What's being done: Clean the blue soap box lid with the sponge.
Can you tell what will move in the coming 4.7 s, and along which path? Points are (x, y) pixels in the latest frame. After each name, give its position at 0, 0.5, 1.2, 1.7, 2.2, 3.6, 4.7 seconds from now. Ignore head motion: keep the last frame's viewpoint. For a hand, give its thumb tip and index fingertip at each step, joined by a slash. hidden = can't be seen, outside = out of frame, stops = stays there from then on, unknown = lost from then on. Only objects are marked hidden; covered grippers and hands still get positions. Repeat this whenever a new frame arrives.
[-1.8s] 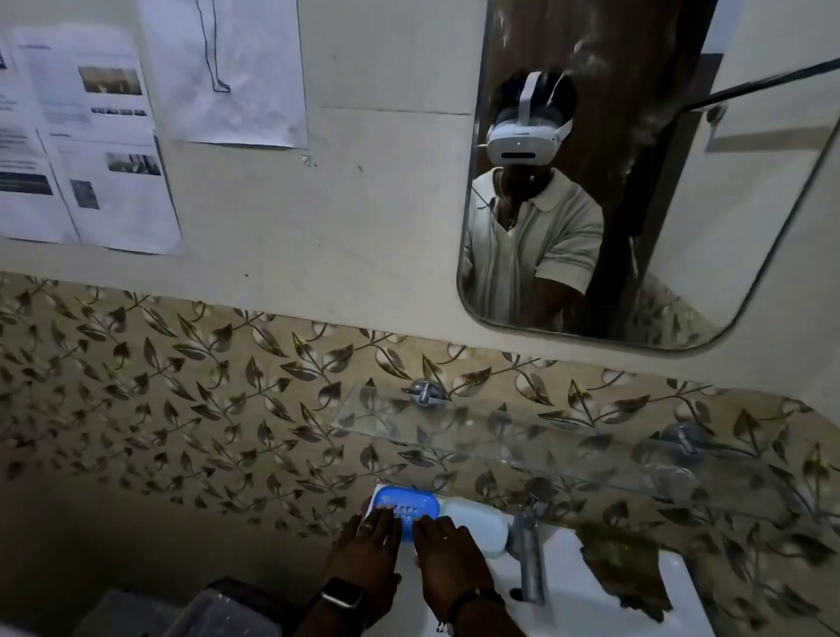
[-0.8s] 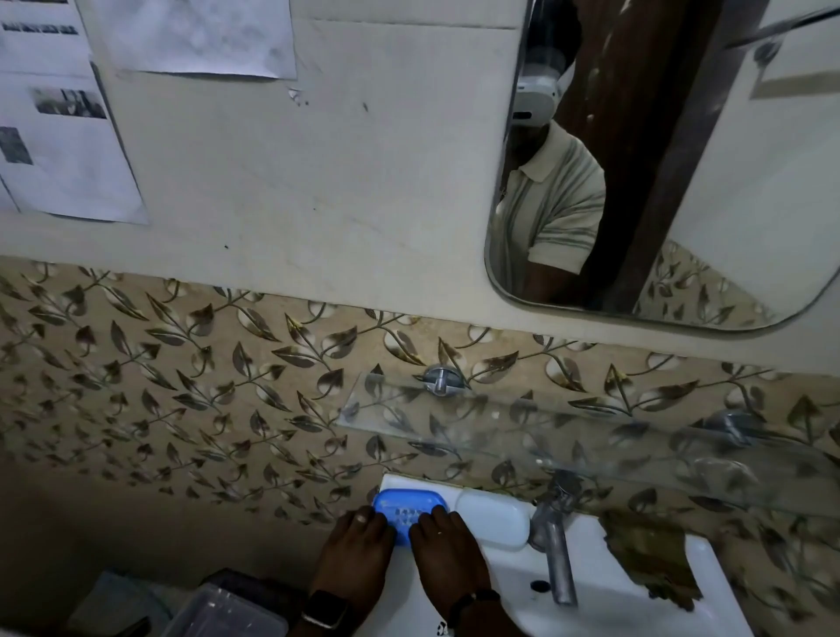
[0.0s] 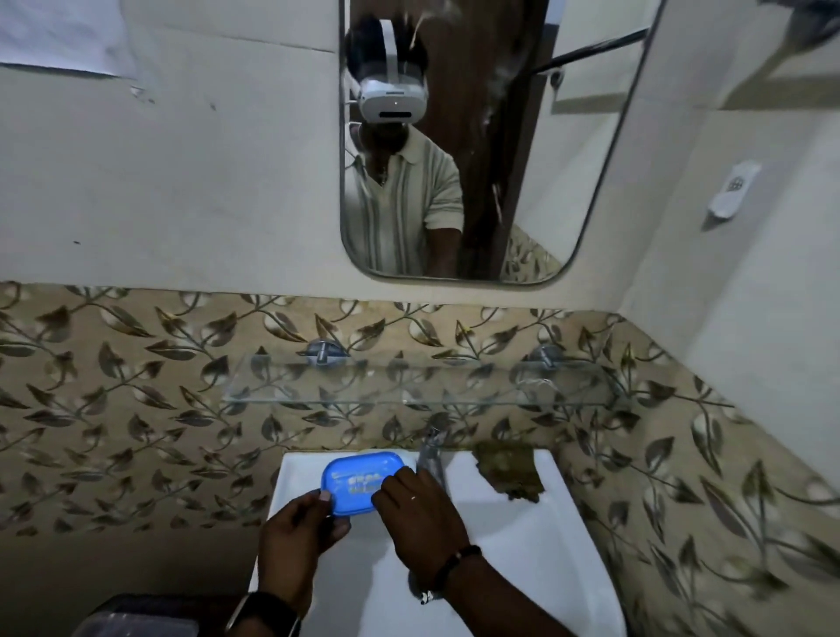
blue soap box lid: (362, 482) (375, 504) (383, 515) (392, 505) (403, 459) (379, 485) (372, 473)
olive-green scrub sponge: (509, 469) (501, 462) (500, 463) (515, 437) (390, 475) (387, 473) (369, 486)
left hand: (326, 497)/(333, 497) (340, 515)/(341, 516) (353, 524)/(349, 525) (359, 516)/(359, 513) (369, 501)/(382, 490) (358, 498)/(363, 491) (349, 492)/(354, 482)
right hand: (392, 504)/(386, 512) (526, 492)/(518, 480) (516, 482)/(508, 475) (536, 453)/(532, 450) (395, 499)/(385, 488) (408, 483)/(405, 480) (390, 498)/(379, 495)

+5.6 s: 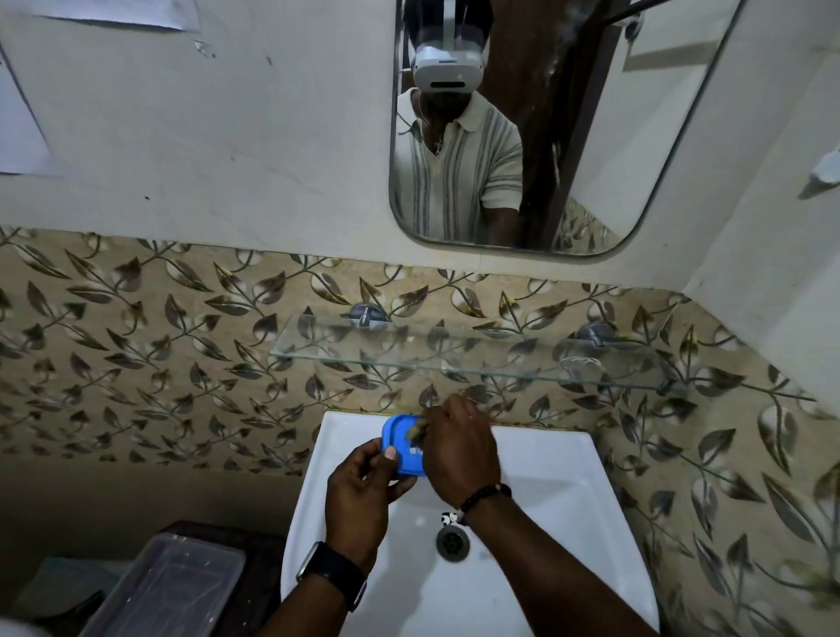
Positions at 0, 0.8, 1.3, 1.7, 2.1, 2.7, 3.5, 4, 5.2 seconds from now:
blue soap box lid: (411, 444) (404, 441) (407, 446) (416, 454) (414, 460) (427, 428) (427, 412) (424, 441) (416, 427)
olive-green scrub sponge: (417, 432) (416, 452) (438, 447) (451, 427) (413, 421) (453, 466) (422, 449) (415, 443) (408, 454)
left hand: (389, 451)/(395, 442) (370, 439)/(377, 440) (372, 435)/(382, 426) (382, 439)/(382, 450) (401, 439)/(406, 437) (384, 437)/(397, 430) (392, 439)/(398, 442) (396, 460)/(409, 457) (403, 469)/(408, 453)
right hand: (435, 436)/(431, 435) (432, 478)/(421, 453) (440, 469)/(439, 447) (453, 443)/(450, 419) (434, 432)/(412, 424) (464, 431)/(467, 432) (423, 465)/(412, 449) (432, 453)/(420, 439) (423, 475)/(406, 457)

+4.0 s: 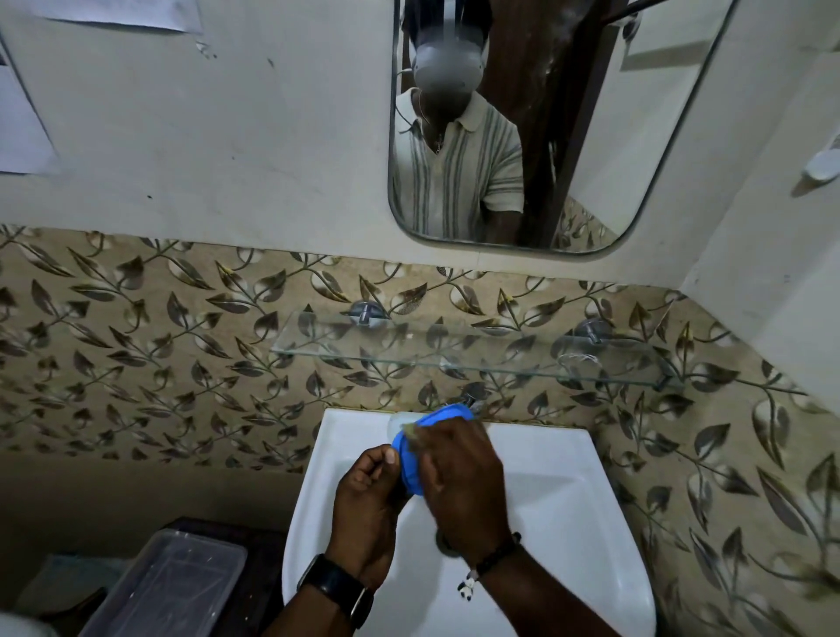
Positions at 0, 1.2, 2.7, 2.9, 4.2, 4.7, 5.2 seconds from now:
blue soap box lid: (423, 436) (415, 422) (435, 461) (435, 468) (351, 443) (342, 445) (349, 437)
olive-green scrub sponge: (413, 437) (406, 448) (465, 515) (456, 530) (353, 491) (380, 475) (363, 430)
left hand: (395, 455)/(408, 452) (402, 463)/(407, 448) (406, 484)/(412, 492) (402, 495)/(418, 502) (322, 439)/(319, 441) (314, 446)/(316, 441) (323, 445)/(321, 434)
right hand: (430, 447)/(419, 433) (421, 468)/(405, 451) (459, 472)/(446, 479) (439, 476)/(432, 480) (360, 457)/(353, 465) (386, 454)/(382, 452) (376, 446)/(364, 433)

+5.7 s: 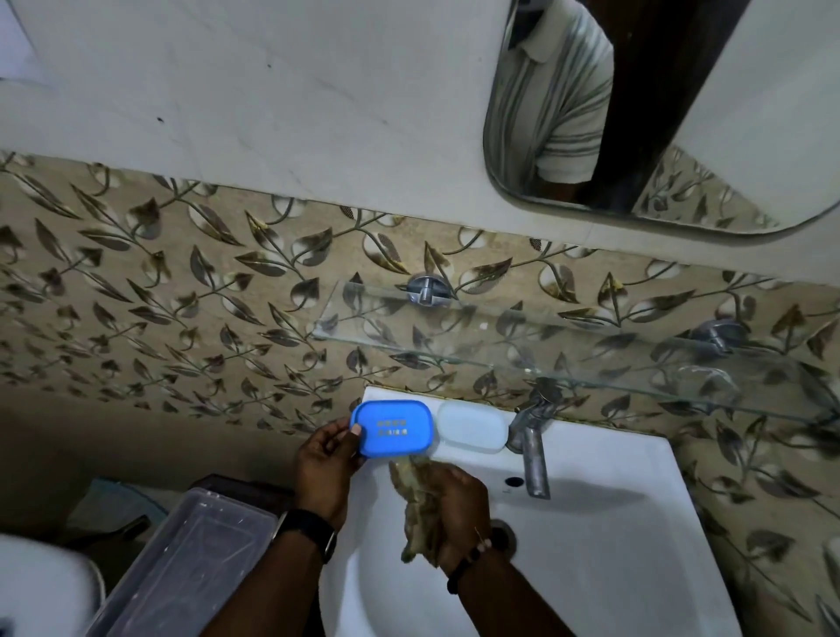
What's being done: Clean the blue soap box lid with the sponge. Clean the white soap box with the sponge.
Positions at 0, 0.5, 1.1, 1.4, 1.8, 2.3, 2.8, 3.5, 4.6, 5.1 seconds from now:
olive-green scrub sponge: (416, 506) (405, 485) (409, 484) (446, 530) (524, 574) (577, 603) (643, 467) (631, 444) (640, 468) (640, 468)
left hand: (358, 431)/(359, 424) (366, 416)/(363, 412) (366, 407)/(360, 418) (368, 437)/(357, 439) (503, 574)/(501, 582) (558, 578)/(558, 577) (614, 471)/(626, 451) (617, 483)/(637, 449) (447, 448)/(444, 422) (437, 452)/(450, 432)
right hand: (413, 475)/(410, 483) (404, 450)/(406, 443) (408, 450)/(410, 441) (445, 507)/(442, 503) (521, 542)/(508, 530) (593, 601)/(594, 591) (658, 466)/(659, 460) (639, 502)/(635, 463) (476, 440)/(486, 416) (476, 462)/(479, 433)

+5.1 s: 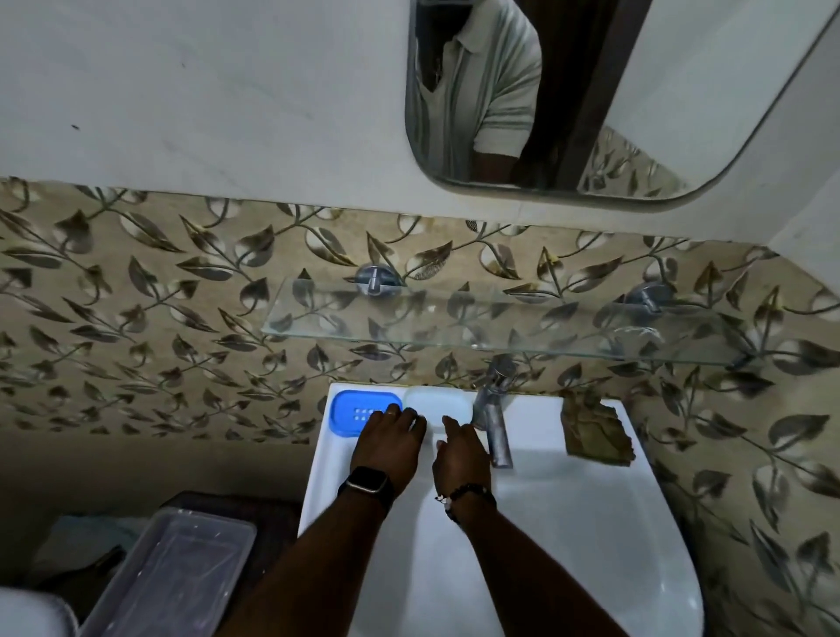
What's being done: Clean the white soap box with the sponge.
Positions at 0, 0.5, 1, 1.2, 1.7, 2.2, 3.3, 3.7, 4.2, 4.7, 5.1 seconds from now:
olive-green scrub sponge: (596, 431) (596, 431) (596, 431) (596, 431) (596, 431) (596, 431) (596, 431) (596, 431) (588, 414) (588, 401) (511, 429)
white soap box: (437, 405) (438, 413) (438, 472) (443, 502) (450, 502) hidden (460, 526) (455, 519) (469, 528) (471, 532) (468, 517)
left hand: (404, 438)/(416, 417) (394, 461)/(404, 458) (394, 515)/(407, 515) (397, 540)/(412, 536) (419, 534)/(448, 520) (474, 515)/(484, 504) (421, 535)/(425, 534) (418, 536)/(421, 533) (434, 544)/(434, 537) (432, 547)/(434, 542) (428, 530)/(432, 526)
right hand: (443, 443)/(445, 416) (446, 441)/(446, 438) (451, 503)/(450, 507) (452, 530)/(450, 536) (454, 549)/(449, 546) (473, 532)/(454, 537) (476, 569)/(469, 557) (589, 463)/(591, 444) (581, 422)/(585, 414) (605, 428)/(598, 427) (527, 471)/(525, 462)

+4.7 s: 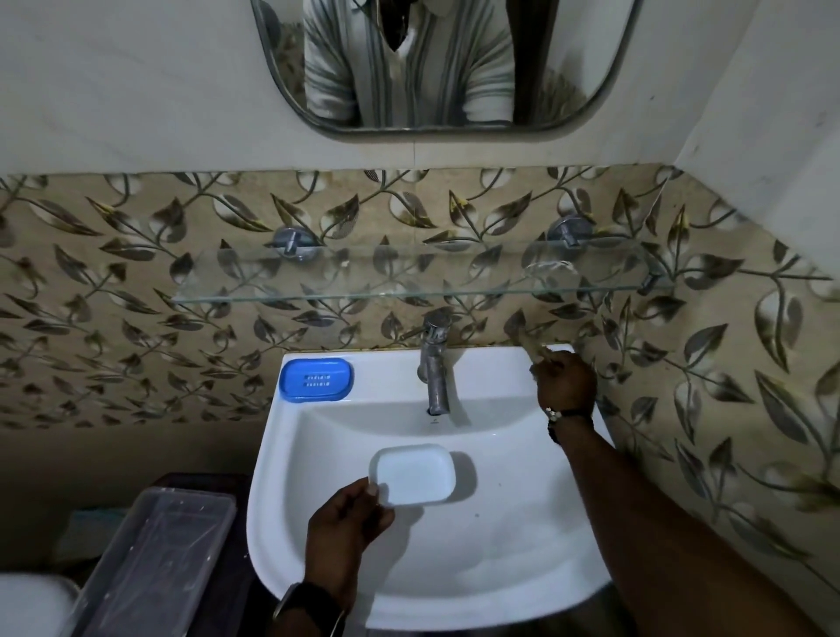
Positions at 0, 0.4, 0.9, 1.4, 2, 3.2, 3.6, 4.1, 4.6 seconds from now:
olive-green scrub sponge: (532, 345) (427, 371) (343, 440) (352, 434) (348, 422) (338, 430) (353, 416) (341, 403) (378, 385)
white soap box: (413, 475) (404, 462) (397, 438) (354, 481) (349, 460) (332, 458) (339, 448) (335, 448) (340, 422)
left hand: (373, 491)/(377, 487) (363, 474)/(368, 471) (333, 473)/(344, 464) (332, 467)/(339, 460) (328, 450)/(338, 440) (302, 428)/(311, 418) (308, 427)/(303, 438) (331, 421)/(346, 416) (315, 402)/(327, 410)
right hand: (546, 369)/(540, 368) (439, 407)/(436, 399) (357, 480)/(348, 471) (347, 471)/(332, 465) (362, 461)/(341, 452) (343, 477)/(336, 436) (354, 450)/(368, 438) (362, 438)/(335, 418) (394, 418)/(371, 397)

